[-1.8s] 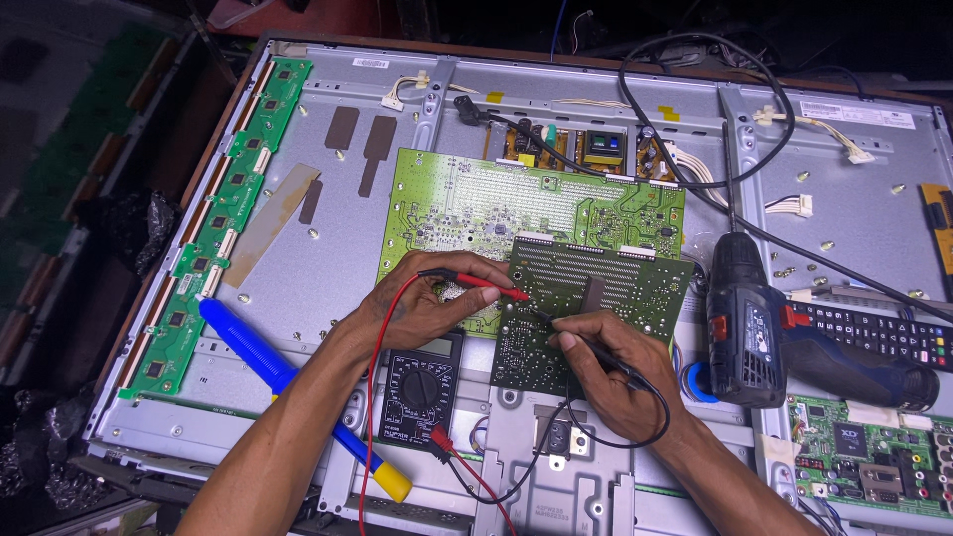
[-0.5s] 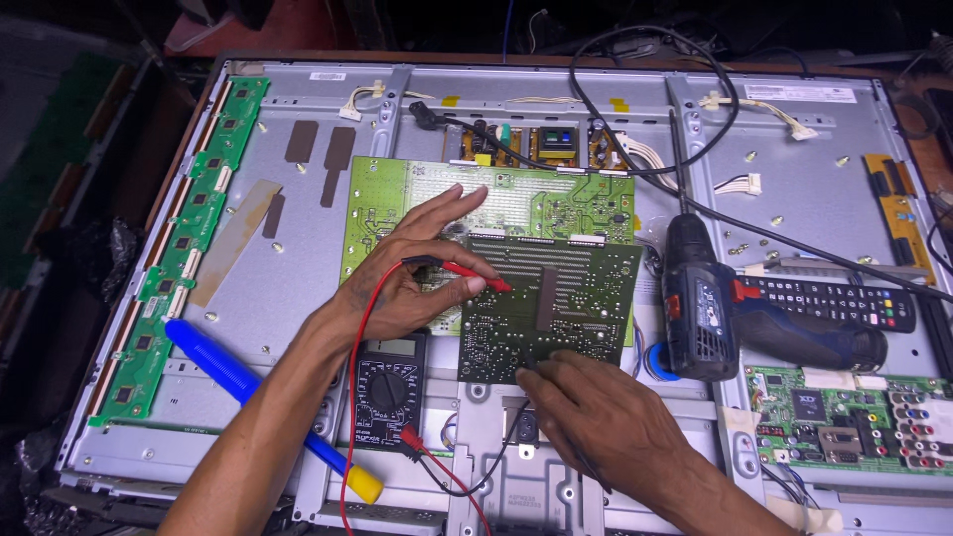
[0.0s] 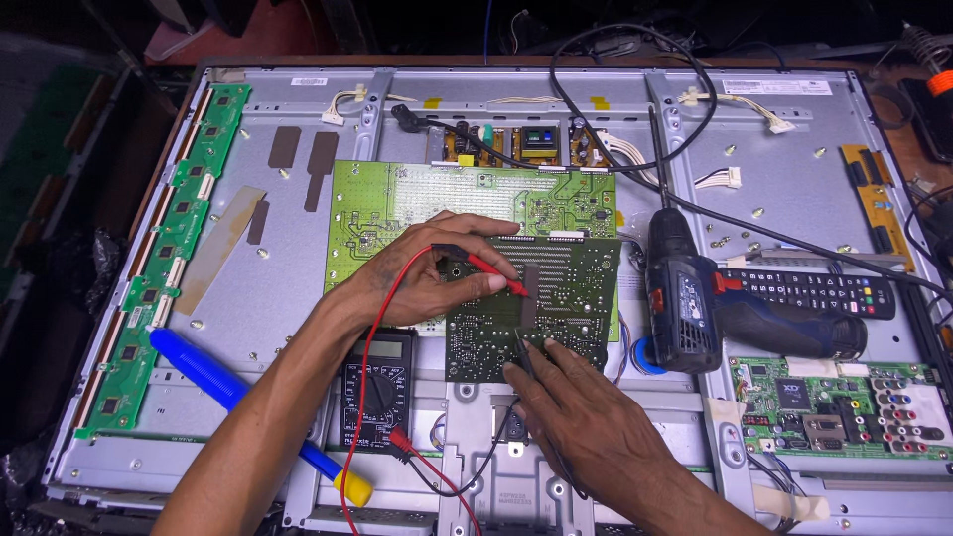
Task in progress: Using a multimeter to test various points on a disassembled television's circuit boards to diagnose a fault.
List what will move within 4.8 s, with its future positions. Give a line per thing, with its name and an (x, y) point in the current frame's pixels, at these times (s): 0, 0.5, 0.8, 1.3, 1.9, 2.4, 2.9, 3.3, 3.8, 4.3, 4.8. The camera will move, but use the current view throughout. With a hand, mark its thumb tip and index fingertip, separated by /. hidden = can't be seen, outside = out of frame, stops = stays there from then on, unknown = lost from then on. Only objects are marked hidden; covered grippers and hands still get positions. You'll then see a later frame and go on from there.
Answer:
small green and brown circuit board: (530, 310) (528, 308) (527, 307) (528, 307) (523, 305) (504, 305) (498, 308) (500, 304) (507, 300) (519, 285) (500, 336)
red multimeter probe: (490, 270) (479, 256) (460, 251) (448, 254) (440, 244) (431, 238) (424, 248) (431, 248) (433, 241) (416, 239) (355, 223)
black multimeter probe: (536, 380) (529, 368) (565, 343) (581, 322) (580, 315) (568, 317) (567, 316) (574, 316) (588, 310) (586, 396) hidden
left hand: (502, 284)/(516, 279) (489, 264)/(502, 259) (469, 259)/(486, 256) (464, 262)/(472, 265) (450, 247)/(457, 258) (440, 246)/(449, 247) (441, 250)/(443, 265) (444, 250)/(451, 262) (438, 243)/(445, 253) (422, 235)/(441, 244) (364, 234)/(371, 255)
right hand: (521, 413)/(508, 369) (507, 408)/(500, 355) (537, 380)/(539, 331) (549, 373)/(555, 311) (546, 372)/(553, 308) (541, 372)/(544, 308) (540, 373)/(541, 310) (542, 372)/(547, 308) (556, 361)/(557, 310) (563, 400)/(552, 394) (505, 470)/(499, 466)

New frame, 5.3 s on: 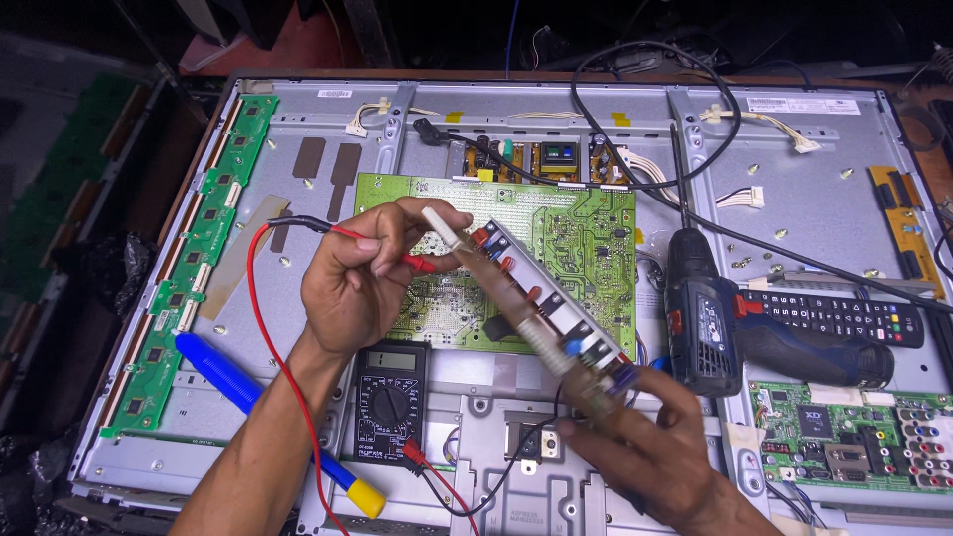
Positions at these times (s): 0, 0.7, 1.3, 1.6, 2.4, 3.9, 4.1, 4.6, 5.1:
red multimeter probe: (380, 249) (427, 262) (431, 264) (433, 263) (434, 262) (494, 272) (502, 266) (506, 268) (517, 268)
black multimeter probe: hidden (606, 351) (548, 281) (568, 285) (540, 272) (581, 384) (583, 370) (579, 357) (581, 354)
left hand: (374, 250)/(380, 270) (420, 236)/(472, 253) (428, 241)/(471, 255) (432, 245)/(472, 256) (434, 246)/(472, 255) (507, 284)/(530, 280) (517, 282)/(530, 286) (520, 281)/(526, 287) (529, 287)/(534, 294)
right hand: (584, 439)/(569, 427) (570, 363)/(569, 317) (529, 333)/(523, 279) (536, 325)/(531, 297) (520, 297)/(507, 275) (560, 377)/(553, 349) (564, 367)/(554, 343) (564, 364)/(553, 338) (571, 359)/(560, 337)

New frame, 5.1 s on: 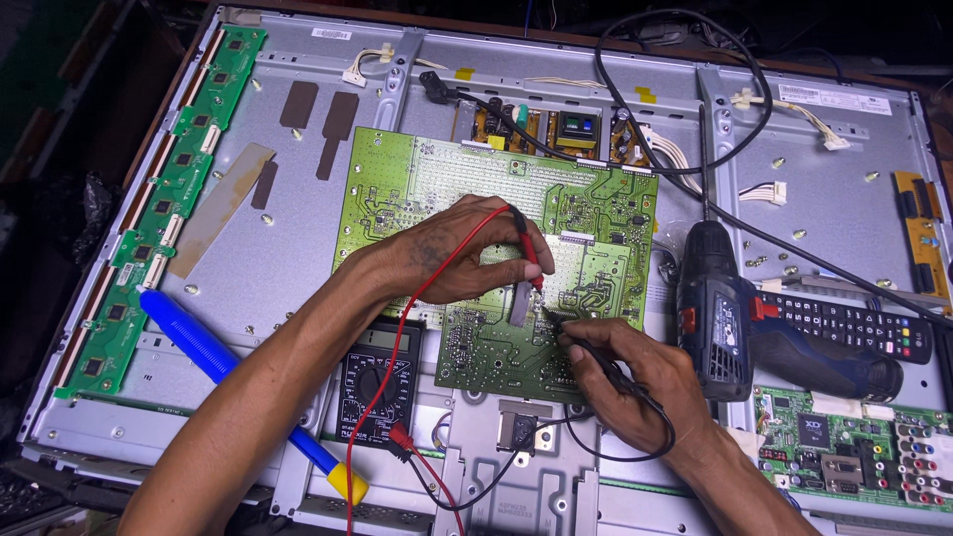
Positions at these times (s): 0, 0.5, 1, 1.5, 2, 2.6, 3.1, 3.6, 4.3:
black multimeter probe: (588, 348) (591, 343) (588, 341) (585, 342) (585, 341) (595, 338) (600, 332) stops
right hand: (578, 353)/(566, 328) (583, 348)/(571, 323) (582, 350)/(570, 325) (577, 349)/(565, 325) (576, 349)/(564, 324) (582, 341)/(573, 318) (589, 332)/(574, 315) stops

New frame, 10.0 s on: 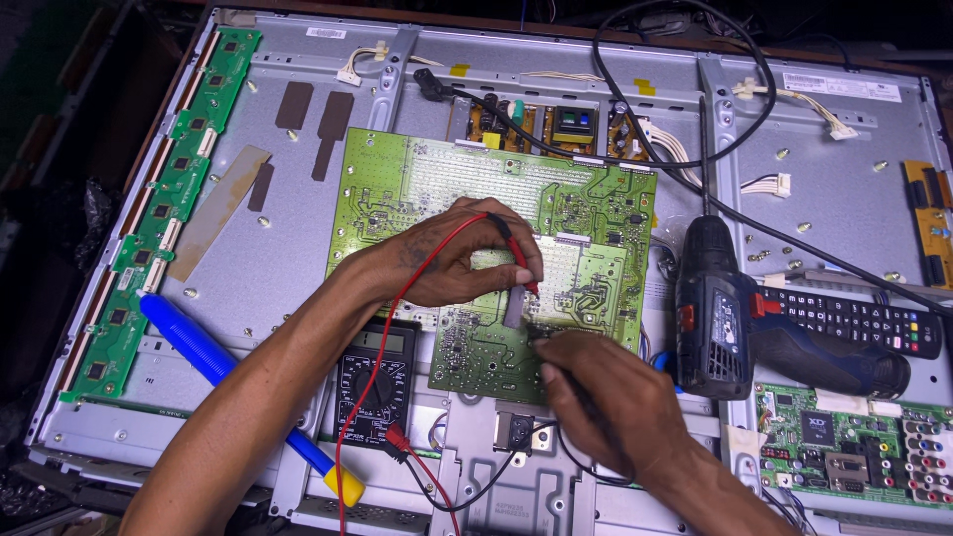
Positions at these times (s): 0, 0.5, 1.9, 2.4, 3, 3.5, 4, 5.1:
red multimeter probe: (518, 255) (541, 259) (551, 261) (550, 261) (554, 263) (555, 265) (555, 264) (543, 269)
black multimeter probe: (572, 384) (578, 367) (578, 354) (578, 353) (578, 352) (579, 353) (580, 353) (586, 348)
left hand: (531, 276)/(536, 283) (551, 281)/(563, 283) (566, 281)/(571, 287) (566, 280)/(571, 288) (571, 286)/(575, 288) (574, 286)/(574, 294) (572, 286)/(574, 292) (559, 292)/(561, 300)
right hand: (547, 376)/(539, 354) (572, 411)/(559, 358) (584, 396)/(563, 347) (579, 393)/(563, 346) (580, 393)/(563, 346) (576, 391)/(563, 346) (577, 390)/(561, 347) (583, 385)/(570, 343)

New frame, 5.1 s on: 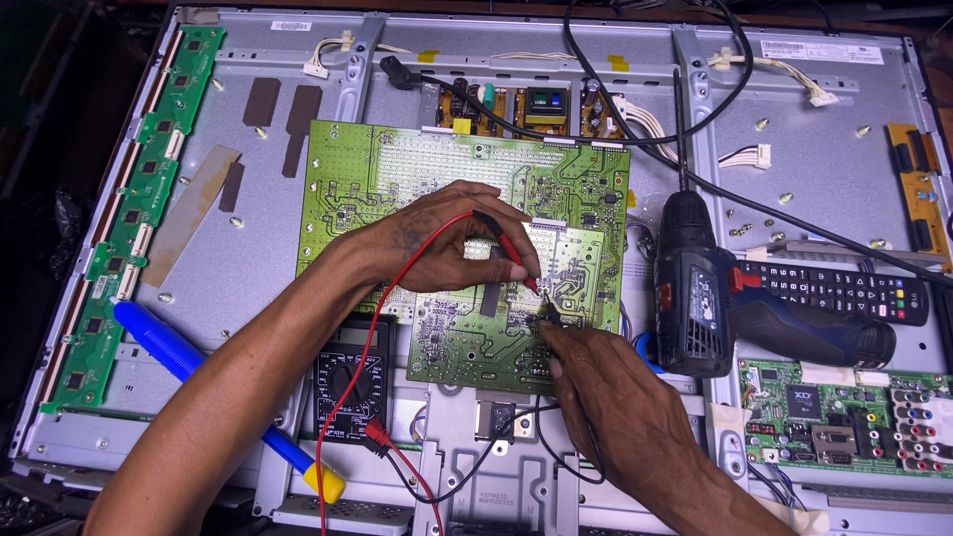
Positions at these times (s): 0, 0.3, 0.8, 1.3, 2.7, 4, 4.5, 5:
red multimeter probe: (512, 253) (513, 255) (514, 253) (515, 254) (506, 268) (509, 262) (520, 246) (533, 251)
black multimeter probe: (558, 331) (560, 330) (559, 329) (563, 332) (574, 342) (584, 336) (575, 358) (576, 346)
left hand: (529, 275)/(533, 283) (531, 278)/(535, 280) (532, 279)/(534, 280) (529, 276)/(533, 275) (514, 287)/(527, 290) (522, 283)/(533, 284) (536, 269)/(546, 268) (546, 277)/(556, 275)
right hand: (557, 369)/(542, 326) (559, 367)/(543, 324) (559, 366)/(542, 325) (562, 364)/(546, 323) (564, 361)/(555, 321) (574, 349)/(562, 315) (574, 383)/(554, 360) (571, 376)/(552, 346)

